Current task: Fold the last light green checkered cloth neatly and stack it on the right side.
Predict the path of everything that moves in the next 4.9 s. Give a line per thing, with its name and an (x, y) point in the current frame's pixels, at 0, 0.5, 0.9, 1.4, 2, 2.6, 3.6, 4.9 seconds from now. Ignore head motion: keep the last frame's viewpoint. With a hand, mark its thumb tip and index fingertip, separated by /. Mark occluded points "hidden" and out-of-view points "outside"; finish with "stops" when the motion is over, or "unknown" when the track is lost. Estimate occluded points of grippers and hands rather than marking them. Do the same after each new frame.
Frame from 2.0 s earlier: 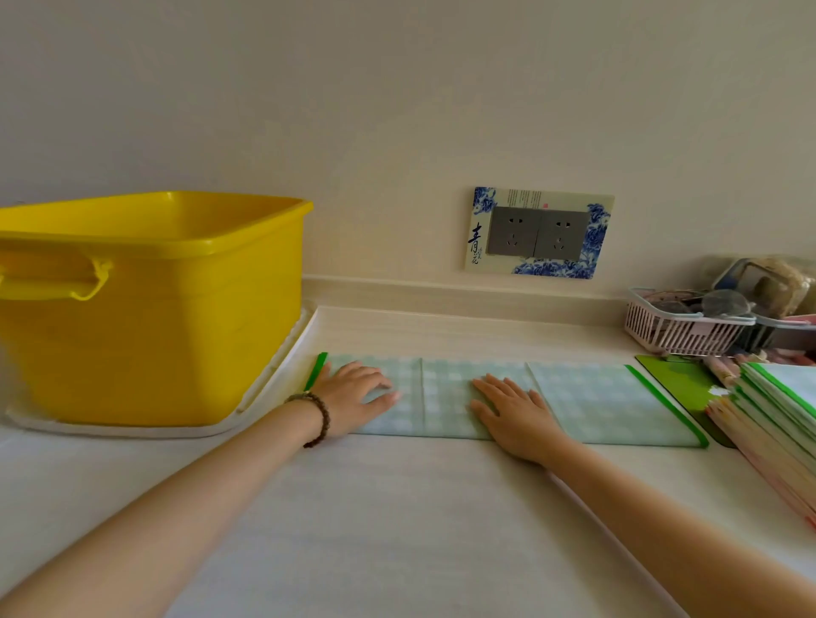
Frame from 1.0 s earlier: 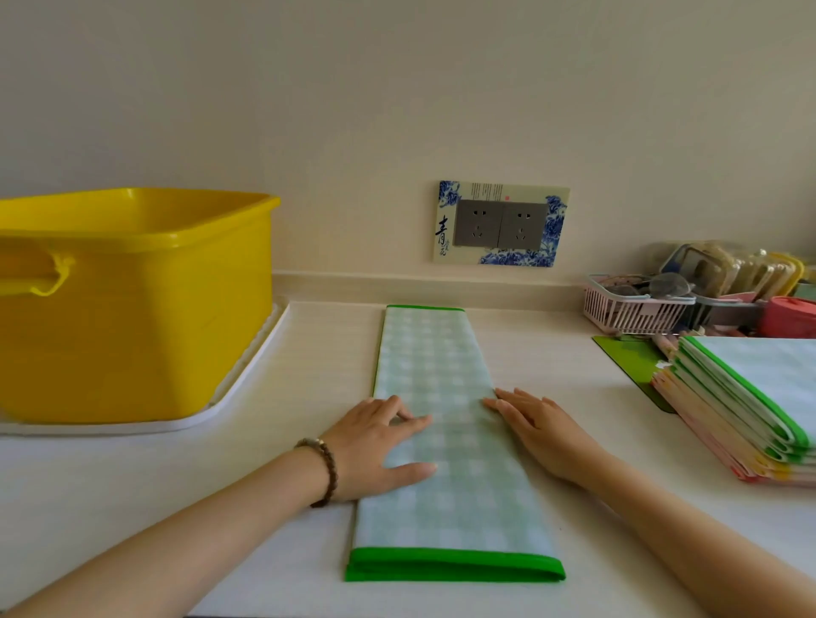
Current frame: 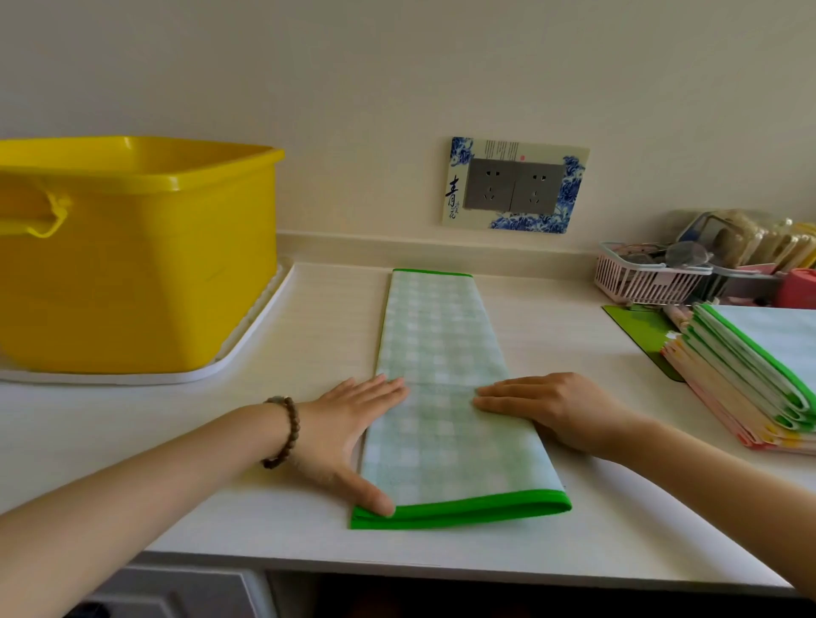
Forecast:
light green checkered cloth: (444, 382) (454, 322) (438, 333) (438, 331) (438, 330) (439, 329) (478, 422) (472, 353)
left hand: (386, 510)/(410, 386) (378, 377)/(386, 367) (394, 365)/(374, 337) (417, 391)/(432, 371) (414, 398)/(432, 372) (416, 393)/(424, 365) (422, 533)/(458, 428) (439, 323)/(436, 301)
right hand: (513, 417)/(475, 400) (496, 351)/(495, 363) (482, 350)/(494, 362) (481, 344)/(486, 322) (497, 398)/(467, 374) (499, 384)/(484, 364) (528, 498)/(486, 424) (511, 363)/(522, 368)

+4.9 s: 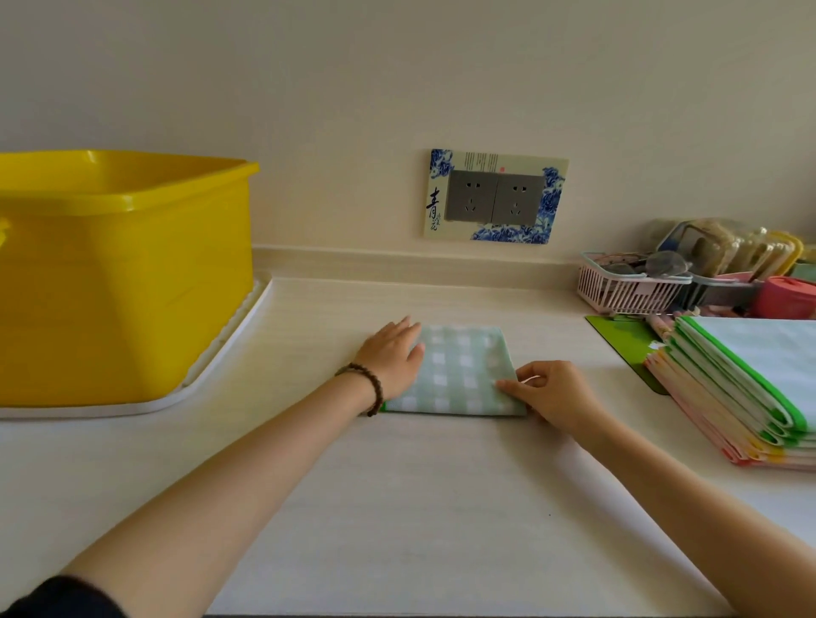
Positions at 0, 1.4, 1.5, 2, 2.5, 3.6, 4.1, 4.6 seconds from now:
light green checkered cloth: (454, 371) (456, 405) (454, 406) (452, 404) (465, 404) (712, 295) outside (809, 368)
left hand: (419, 341)/(416, 317) (416, 399)/(410, 364) (414, 404)/(409, 366) (411, 405)/(406, 369) (417, 386)/(397, 354) (627, 284)/(619, 279) (752, 343)/(743, 342) (738, 351)/(700, 343)
right hand: (494, 380)/(506, 385) (482, 376)/(488, 349) (480, 374)/(482, 347) (449, 411)/(460, 371) (527, 378)/(535, 357) (761, 269)/(741, 266) outside outside

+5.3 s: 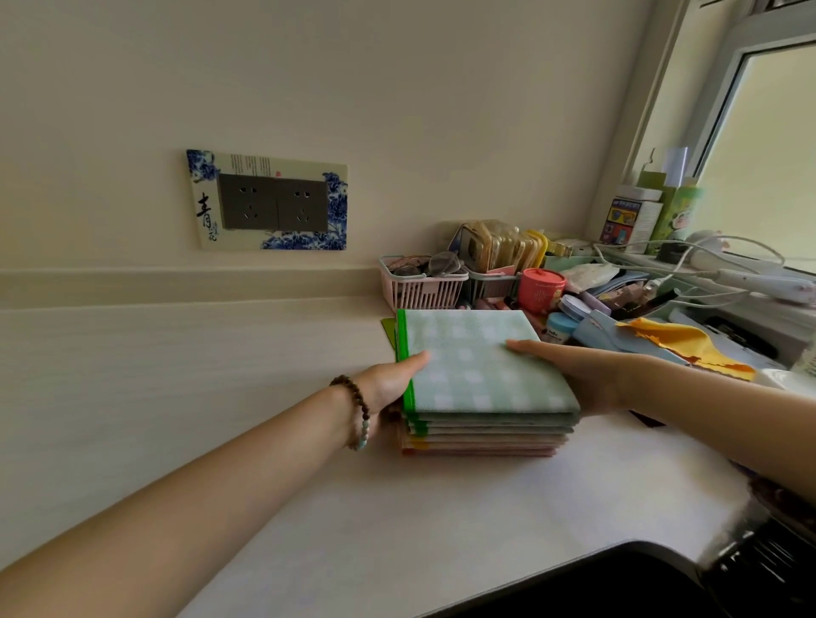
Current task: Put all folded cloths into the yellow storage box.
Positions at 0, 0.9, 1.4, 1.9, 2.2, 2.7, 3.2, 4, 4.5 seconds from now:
light green checkered cloth: (482, 362) (239, 376) (223, 259) outside outside outside outside outside outside
stack of folded cloths: (485, 427) (247, 463) (237, 335) (75, 77) outside outside outside outside outside
left hand: (428, 354)/(437, 368) (168, 345)/(218, 362) (167, 237)/(206, 253) outside unknown
right hand: (506, 344)/(508, 371) (277, 354)/(271, 361) (257, 231)/(248, 247) outside outside outside outside outside outside

